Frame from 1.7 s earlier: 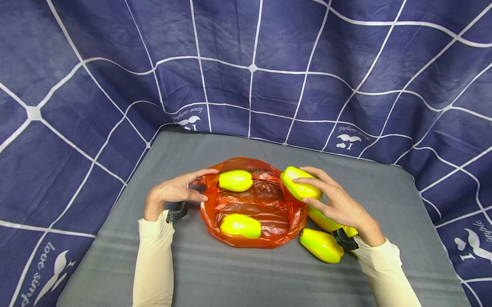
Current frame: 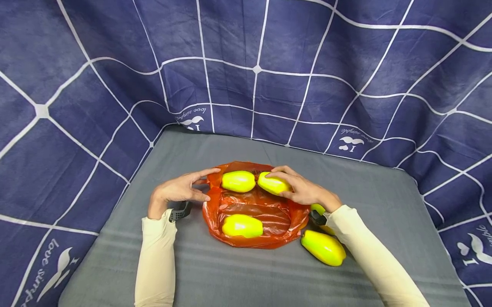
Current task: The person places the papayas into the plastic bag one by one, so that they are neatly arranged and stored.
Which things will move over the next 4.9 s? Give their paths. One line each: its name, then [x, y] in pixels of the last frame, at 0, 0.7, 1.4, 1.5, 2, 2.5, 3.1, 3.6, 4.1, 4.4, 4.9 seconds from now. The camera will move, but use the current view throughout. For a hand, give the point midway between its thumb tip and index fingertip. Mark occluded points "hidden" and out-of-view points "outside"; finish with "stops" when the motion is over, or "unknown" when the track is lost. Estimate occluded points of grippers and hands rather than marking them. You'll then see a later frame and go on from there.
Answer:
right hand: [271, 187] [268, 185] [268, 184] [267, 183] [268, 184] [268, 185] [268, 184] [278, 180] [292, 181] [303, 188] [318, 203]

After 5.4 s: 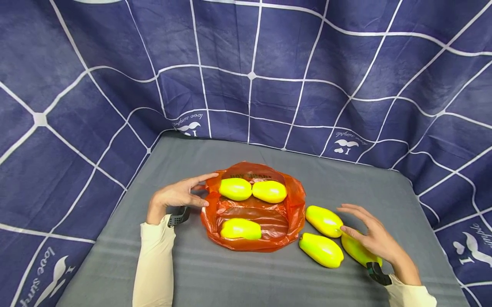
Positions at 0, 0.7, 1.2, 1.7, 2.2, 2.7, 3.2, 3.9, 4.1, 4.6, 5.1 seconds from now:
yellow papaya: [360, 250] [360, 250] [359, 247] [360, 247] [366, 243] [363, 229] [340, 213] [296, 204] [290, 204] [281, 216] [279, 223]
right hand: [339, 222] [348, 239] [349, 243] [350, 243] [356, 240] [354, 227] [332, 211] [286, 204] [278, 204] [270, 216] [268, 223]

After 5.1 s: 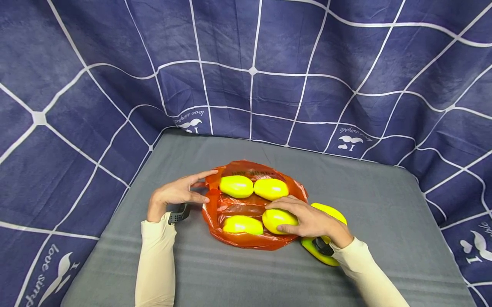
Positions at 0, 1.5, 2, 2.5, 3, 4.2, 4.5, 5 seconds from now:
yellow papaya: [281, 222] [272, 227] stops
right hand: [269, 221] [262, 229] [262, 229] [265, 226] [275, 221] [328, 208] stops

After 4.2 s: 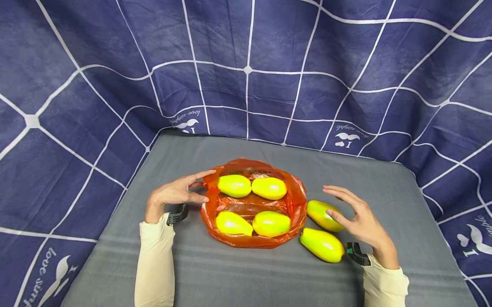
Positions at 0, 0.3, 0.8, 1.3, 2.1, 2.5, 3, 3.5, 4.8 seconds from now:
yellow papaya: [325, 216] [325, 216] [325, 216] [325, 216] [326, 215] [325, 216] [325, 215] [325, 216] [332, 206]
right hand: [325, 205] [327, 205] [327, 205] [324, 211] [321, 214] [319, 214] [317, 215] [318, 215] [325, 207]

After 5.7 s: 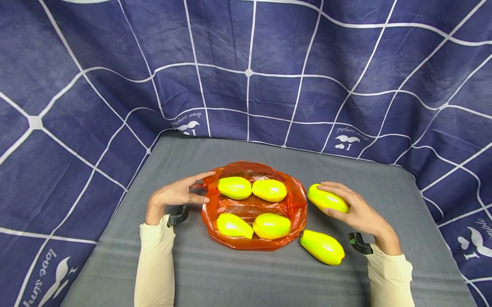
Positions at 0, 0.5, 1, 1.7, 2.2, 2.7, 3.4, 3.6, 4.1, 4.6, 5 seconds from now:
yellow papaya: [328, 200] [323, 195] [318, 189] [299, 190] [288, 192] [279, 197] [272, 203] stops
right hand: [321, 201] [315, 198] [310, 192] [292, 194] [280, 196] [272, 199] [265, 208] stops

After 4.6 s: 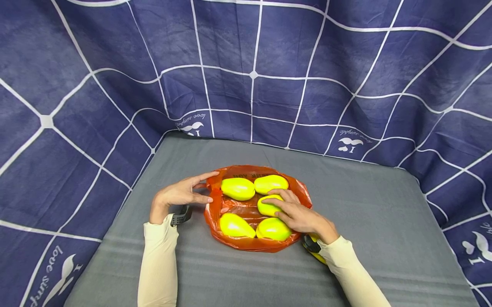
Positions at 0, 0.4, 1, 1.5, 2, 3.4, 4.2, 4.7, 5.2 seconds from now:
yellow papaya: [318, 254] [318, 254] [318, 254] [318, 254] [318, 254] [325, 251] [327, 238] [324, 231] [317, 219]
right hand: [266, 211] [267, 211] [273, 212] [295, 218] [316, 238] [312, 249] [315, 240] [314, 233] [307, 224]

